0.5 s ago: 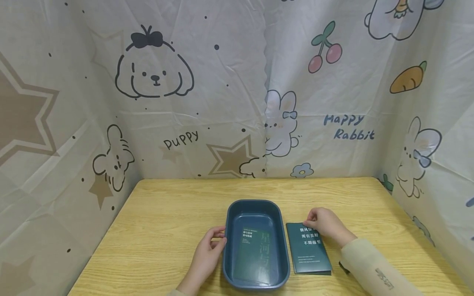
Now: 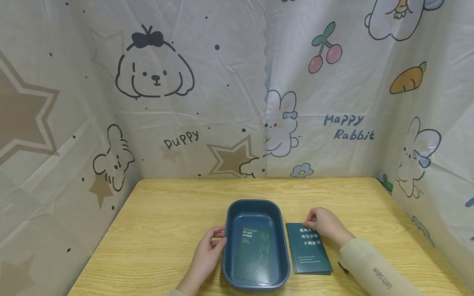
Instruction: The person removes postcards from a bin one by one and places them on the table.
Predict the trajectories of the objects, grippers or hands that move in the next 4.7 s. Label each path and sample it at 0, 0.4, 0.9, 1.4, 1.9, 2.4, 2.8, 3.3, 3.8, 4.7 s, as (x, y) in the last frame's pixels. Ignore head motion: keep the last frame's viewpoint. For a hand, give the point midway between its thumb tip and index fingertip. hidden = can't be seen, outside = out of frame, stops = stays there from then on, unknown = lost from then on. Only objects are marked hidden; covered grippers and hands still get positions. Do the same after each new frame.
right hand: (298, 220) (298, 220) (297, 214) (278, 211) (252, 223) (246, 233) (249, 235) (250, 237) (249, 235) (248, 225)

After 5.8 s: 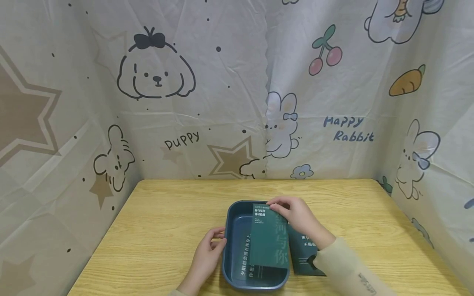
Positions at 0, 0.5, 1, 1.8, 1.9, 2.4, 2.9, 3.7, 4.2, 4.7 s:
green postcard with small white corner text: (270, 235) (292, 236) (312, 236) (311, 243) (311, 244) (309, 246) stops
right hand: (263, 203) (282, 205) (301, 207) (296, 214) (296, 215) (294, 218) (293, 220) stops

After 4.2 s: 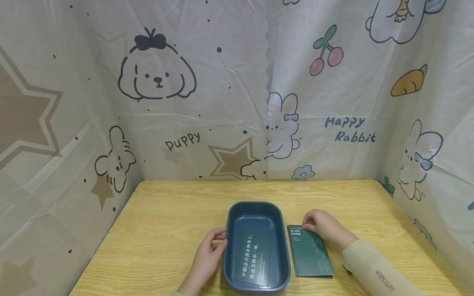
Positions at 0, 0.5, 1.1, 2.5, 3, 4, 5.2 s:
right hand: (296, 223) (296, 223) (297, 223) (265, 221) (252, 225) (248, 237) (250, 238)

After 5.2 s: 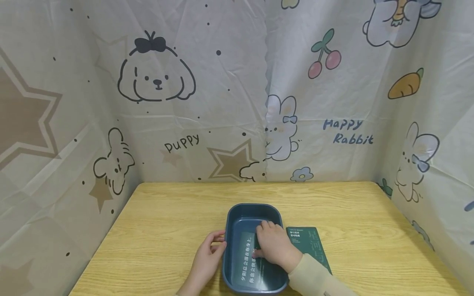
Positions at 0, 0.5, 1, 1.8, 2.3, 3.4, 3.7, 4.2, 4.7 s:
green postcard with two long lines of white text: (252, 260) (251, 259) (252, 255) (255, 245) (266, 241) (310, 237) (312, 242) (312, 245) (310, 248)
right hand: (250, 240) (247, 235) (245, 227) (249, 215) (263, 211) (300, 208) (300, 214) (300, 218) (297, 220)

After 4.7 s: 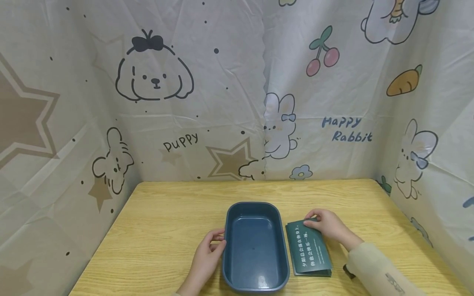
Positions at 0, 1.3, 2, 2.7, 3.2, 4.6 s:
right hand: (296, 218) (297, 224) (298, 224) (298, 224) (298, 224) (292, 233)

